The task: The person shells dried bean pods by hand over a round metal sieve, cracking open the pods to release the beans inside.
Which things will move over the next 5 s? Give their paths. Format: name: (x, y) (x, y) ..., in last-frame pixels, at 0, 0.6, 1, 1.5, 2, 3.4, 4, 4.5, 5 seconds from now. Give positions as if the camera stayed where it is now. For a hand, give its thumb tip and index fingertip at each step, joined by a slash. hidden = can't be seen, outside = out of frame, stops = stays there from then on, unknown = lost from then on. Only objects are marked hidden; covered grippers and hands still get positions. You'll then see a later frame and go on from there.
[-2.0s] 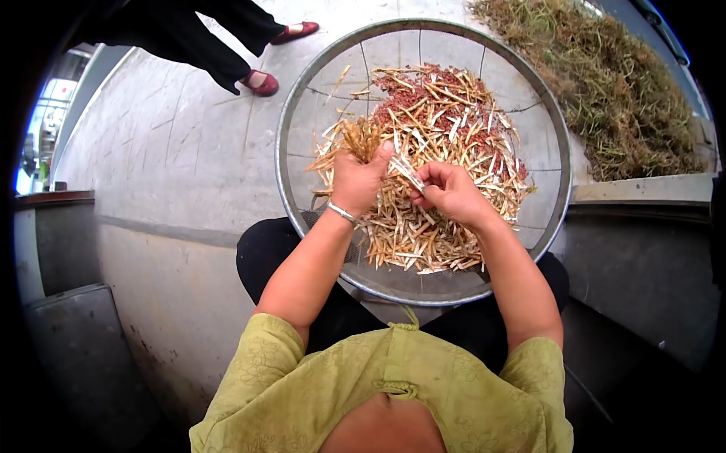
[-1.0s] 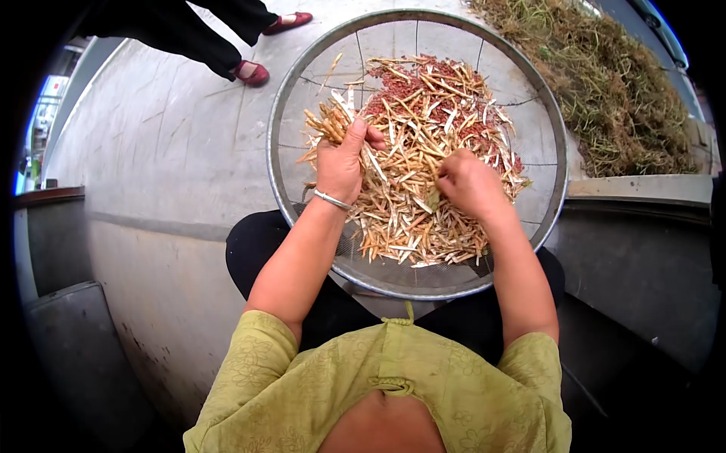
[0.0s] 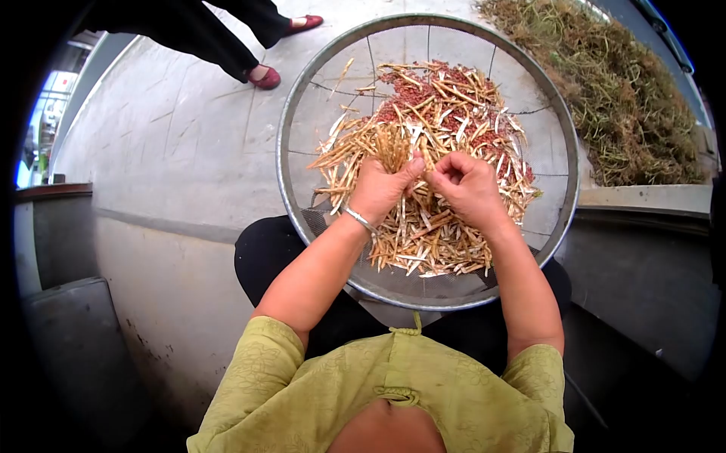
left hand: (420, 160)/(421, 160) (424, 164)/(421, 166) (409, 152)/(411, 160) (416, 153)/(418, 150) (405, 148)/(411, 152) (412, 166)/(408, 153) (423, 169)/(423, 170) (425, 170)/(424, 176) (416, 162)/(418, 176)
right hand: (429, 177)/(439, 181) (427, 188)/(428, 182) (450, 173)/(456, 158) (445, 169)/(450, 171) (442, 180)/(451, 179) (420, 168)/(423, 177) (430, 183)/(430, 190) (436, 178)/(437, 184) (436, 171)/(435, 173)

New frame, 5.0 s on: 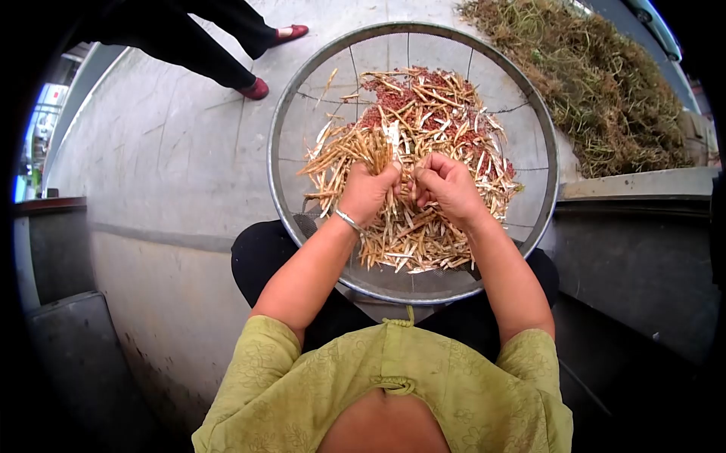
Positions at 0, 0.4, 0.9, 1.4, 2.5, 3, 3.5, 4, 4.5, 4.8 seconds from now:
bundle of dried bean pod husks: (378, 153) (378, 152) (380, 153) (392, 161) (393, 162) (361, 145) (345, 144) (350, 141) (389, 154) (386, 154)
left hand: (397, 163)/(399, 176) (398, 165)/(399, 179) (399, 158)/(401, 168) (416, 176)/(413, 178) (413, 176)/(413, 172) (388, 150)/(387, 160) (374, 140)/(379, 155) (375, 141)/(377, 155) (413, 169)/(412, 164) (407, 166)/(406, 161)
right hand: (416, 171)/(415, 173) (419, 165)/(419, 172) (425, 161)/(425, 161) (423, 165)/(425, 165) (423, 170)/(424, 161) (422, 180)/(422, 176) (441, 157)/(440, 156) (412, 115)/(422, 120) (413, 152)/(420, 157) (419, 151)/(425, 152)

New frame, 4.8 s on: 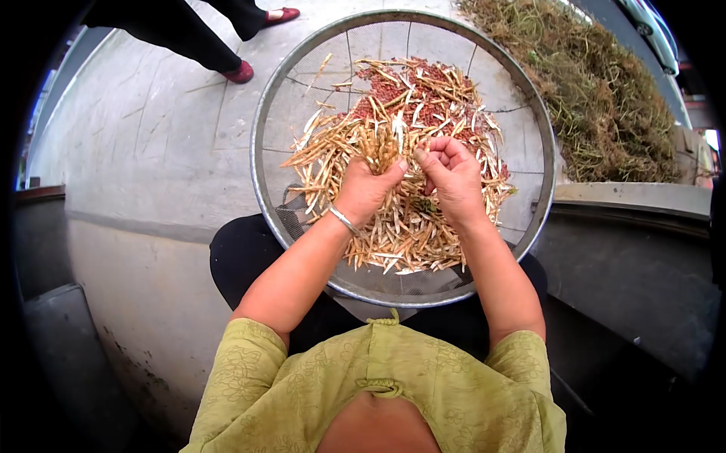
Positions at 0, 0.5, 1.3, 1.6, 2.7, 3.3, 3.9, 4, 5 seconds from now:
bundle of dried bean pod husks: (382, 149) (391, 155) (352, 139) (379, 148) (371, 148) (387, 152) (437, 152) (441, 149) (559, 313)
left hand: (405, 164)/(403, 158) (414, 173)/(417, 166) (380, 146)/(384, 140) (405, 162)/(406, 160) (397, 159)/(397, 160) (405, 168)/(402, 154) (431, 201)/(415, 138) (435, 208)/(419, 144) (470, 236)/(464, 180)
right hand: (420, 150)/(426, 151) (420, 154)/(421, 152) (423, 166)/(421, 174) (420, 162)/(418, 173) (407, 171)/(409, 173) (410, 170)/(405, 151) (423, 148)/(414, 149) (429, 144)/(416, 152) (562, 304)/(556, 303)

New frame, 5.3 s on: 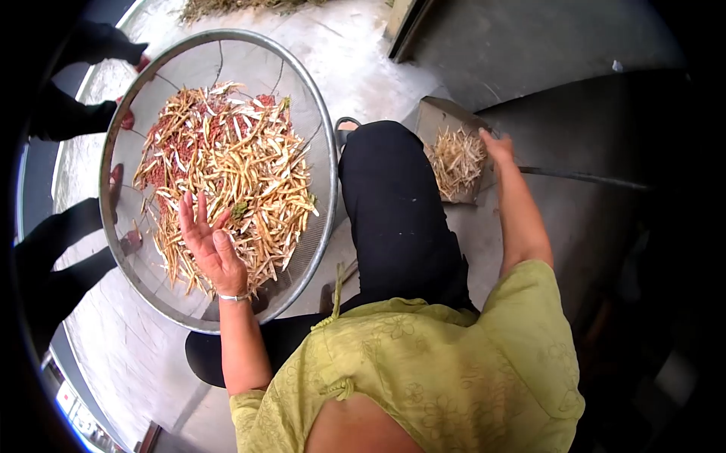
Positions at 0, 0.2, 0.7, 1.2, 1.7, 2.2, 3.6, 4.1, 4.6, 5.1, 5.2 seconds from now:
small handful of bean pod husks: hidden hidden hidden hidden (232, 212) (183, 239) (176, 246) (181, 260) (182, 248) stops
pale dried bean pod: hidden hidden hidden hidden hidden hidden hidden (213, 196) (176, 201) (172, 229) (168, 227)
left hand: (216, 227)/(182, 202) (207, 229)/(176, 209) (223, 237)/(221, 224) (276, 252)/(256, 211) (247, 237)/(249, 225) (177, 236)/(174, 226) (169, 240)/(173, 229) (160, 245)/(163, 241) (165, 237)/(174, 218) (161, 241)/(181, 225) (163, 242)/(183, 225)
right hand: (488, 134)/(503, 139) (469, 100)/(456, 99) (233, 395)/(243, 384) (247, 425)/(255, 411) (242, 440)/(248, 427) (197, 163)/(199, 157) (176, 251)/(172, 252) (226, 199)/(226, 188) (179, 197)/(178, 199) (168, 219)/(167, 217) (162, 215)/(161, 213)

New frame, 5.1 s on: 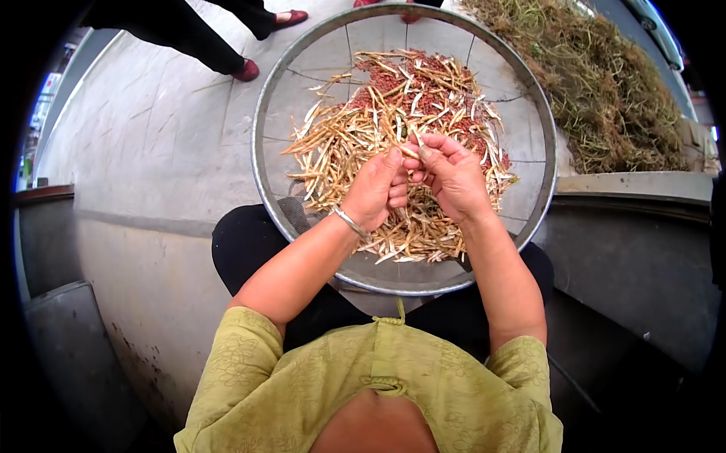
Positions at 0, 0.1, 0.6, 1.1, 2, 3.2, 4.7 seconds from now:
small handful of bean pod husks: (392, 170) (393, 170) (377, 160) (353, 161) (376, 167) (397, 192) (360, 147)
pale dried bean pod: (411, 152) (414, 148) (379, 161) (353, 161) hidden hidden hidden
yellowish bean pod: hidden hidden hidden hidden (451, 144) (420, 160) (357, 145)
left hand: (396, 146)/(416, 159) (396, 148)/(417, 160) (382, 138)/(402, 135) (351, 129)/(369, 123) (390, 139)/(409, 146) (417, 165)/(414, 169) (365, 130)/(380, 147)
right hand: (425, 146)/(417, 139) (431, 140)/(422, 133) (398, 180)/(391, 148) (412, 160)/(423, 132) (439, 146)/(440, 139) (424, 168)/(421, 154) (421, 168)/(422, 157)

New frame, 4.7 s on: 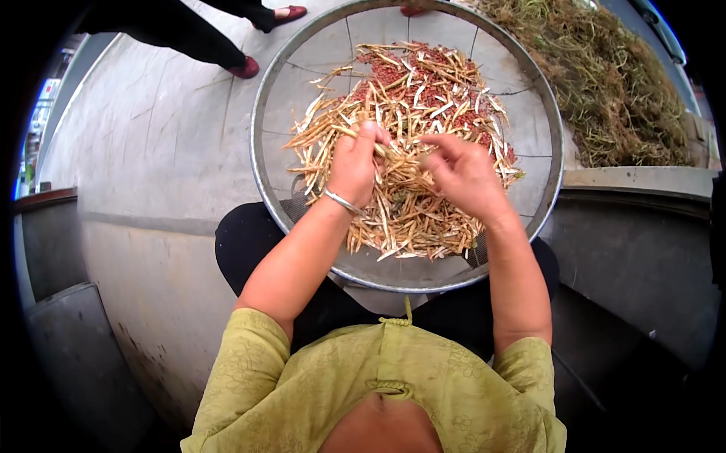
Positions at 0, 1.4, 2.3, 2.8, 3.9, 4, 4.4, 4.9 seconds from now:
small handful of bean pod husks: (361, 140) (381, 147) (387, 147) (385, 161) (392, 152) (387, 149) (379, 139) (378, 157)
long tan bean pod: hidden (412, 141) (422, 163) (431, 146) (420, 150) (419, 152) hidden hidden
left hand: (366, 122)/(382, 140) (397, 134)/(402, 149) (409, 142)/(414, 145) (393, 136)/(411, 142) (412, 160)/(415, 166) (407, 151)/(412, 159) (402, 142)/(403, 143) (393, 138)/(393, 135)
right hand: (425, 161)/(425, 150) (422, 148)/(416, 135) (425, 145)/(425, 145) (460, 131)/(457, 142) (427, 146)/(430, 155) (433, 145)/(436, 152) (444, 142)/(446, 145) (428, 152)/(429, 158)

